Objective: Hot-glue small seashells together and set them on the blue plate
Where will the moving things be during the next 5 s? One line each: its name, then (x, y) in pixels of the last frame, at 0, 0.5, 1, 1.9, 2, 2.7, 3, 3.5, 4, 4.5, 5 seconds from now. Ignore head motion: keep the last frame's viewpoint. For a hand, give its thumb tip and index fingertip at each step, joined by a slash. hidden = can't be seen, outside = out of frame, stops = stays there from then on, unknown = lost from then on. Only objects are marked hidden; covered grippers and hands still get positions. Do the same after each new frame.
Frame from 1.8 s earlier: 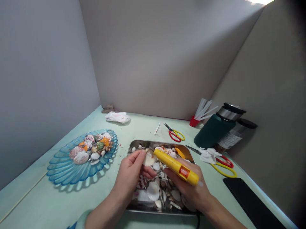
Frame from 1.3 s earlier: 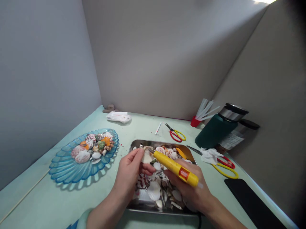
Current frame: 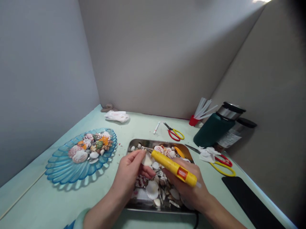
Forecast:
yellow hot glue gun: (175, 167) (175, 167) (176, 167) (183, 160) (184, 160) (182, 161) (182, 158) (182, 157) (184, 158) (188, 152) (187, 157)
purple-speckled scallop shell with white inside: (147, 159) (147, 157) (147, 158) (157, 164) (158, 165) (160, 167) (160, 168) (160, 169) (161, 171) (164, 168) (163, 171)
left hand: (147, 149)/(151, 155) (146, 149)/(149, 153) (147, 150)/(151, 153) (157, 157)/(159, 164) (158, 158)/(160, 165) (160, 159)/(162, 165) (162, 161)/(163, 167) (162, 161)/(162, 169) (161, 162)/(162, 173) (161, 162)/(164, 162) (162, 165)/(161, 163)
right hand: (167, 170)/(169, 173) (167, 169)/(170, 173) (167, 170)/(171, 174) (171, 164)/(170, 159) (171, 163)/(170, 159) (170, 165)/(168, 161) (170, 163)/(169, 165) (171, 164)/(170, 166) (172, 166)/(173, 171) (174, 160)/(175, 163) (172, 164)/(174, 168)

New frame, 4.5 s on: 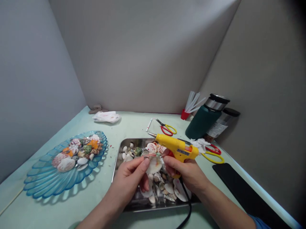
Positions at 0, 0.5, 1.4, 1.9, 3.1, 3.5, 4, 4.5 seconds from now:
yellow hot glue gun: (177, 147) (177, 152) (176, 152) (164, 135) (161, 139) (161, 138) stops
purple-speckled scallop shell with white inside: (154, 165) (154, 169) (156, 174) (145, 158) (143, 157) (144, 159) (143, 156) (142, 169)
left hand: (151, 160)/(156, 159) (152, 163)/(152, 160) (154, 165)/(153, 166) (141, 153)/(139, 154) (138, 156)/(140, 155) (140, 154)/(139, 152) (143, 154)/(143, 155) (142, 156)/(143, 164)
right hand: (164, 157)/(165, 159) (163, 160)/(165, 164) (162, 160)/(165, 162) (152, 145)/(155, 147) (149, 148)/(151, 151) (150, 148)/(151, 153) (150, 145)/(152, 150) (149, 151)/(147, 146)

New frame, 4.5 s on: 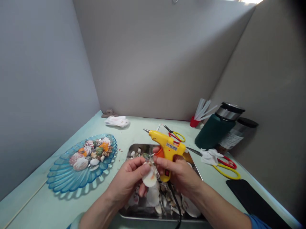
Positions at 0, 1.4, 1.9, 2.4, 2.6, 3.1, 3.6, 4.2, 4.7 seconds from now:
purple-speckled scallop shell with white inside: (150, 176) (151, 165) (151, 167) (150, 170) (150, 169) (147, 168) (146, 170) (146, 173) (149, 177)
left hand: (150, 163)/(150, 171) (151, 161)/(151, 159) (150, 162)/(150, 164) (150, 162)/(149, 165) (151, 161)/(150, 160) (150, 161)/(152, 155) (152, 175)/(151, 165) (151, 179)/(152, 169) (156, 186)/(154, 173)

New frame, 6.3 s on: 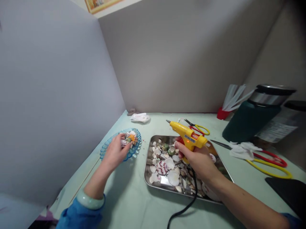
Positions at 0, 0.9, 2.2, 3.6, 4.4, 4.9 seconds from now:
yellow hot glue gun: (188, 137) (188, 137) (197, 141) hidden (197, 143) (197, 142)
purple-speckled scallop shell with white inside: (125, 143) (115, 147) stops
left hand: (131, 142)/(127, 136) (117, 148)/(116, 143) (163, 169)/(168, 166) (165, 162)/(168, 164) (165, 164)/(170, 163) (162, 158)/(163, 161)
right hand: (176, 142)/(176, 140) (177, 143)/(175, 141) (190, 148)/(188, 146) unknown

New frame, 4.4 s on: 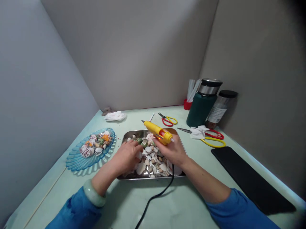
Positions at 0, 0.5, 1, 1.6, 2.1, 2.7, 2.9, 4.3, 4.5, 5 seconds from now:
small silver hair clip: hidden hidden hidden hidden (146, 147) (147, 146) (146, 146) hidden (135, 151) (146, 148)
left hand: (136, 157)/(141, 155) (133, 152)/(135, 155) (138, 150)/(138, 153) (141, 151)/(143, 154) (145, 147)/(144, 149) (145, 144)/(147, 147) (145, 147)/(148, 146) (142, 153)/(144, 155) (145, 150)/(145, 151) (144, 150)/(145, 149)
right hand: (155, 139)/(154, 137) (156, 138)/(156, 137) (156, 138)/(156, 137) (157, 136)/(158, 136) (153, 139)/(153, 136) (150, 144)/(150, 138) (151, 142)/(151, 138) (152, 140)/(152, 137) (150, 143)/(150, 139) (148, 144)/(149, 140)

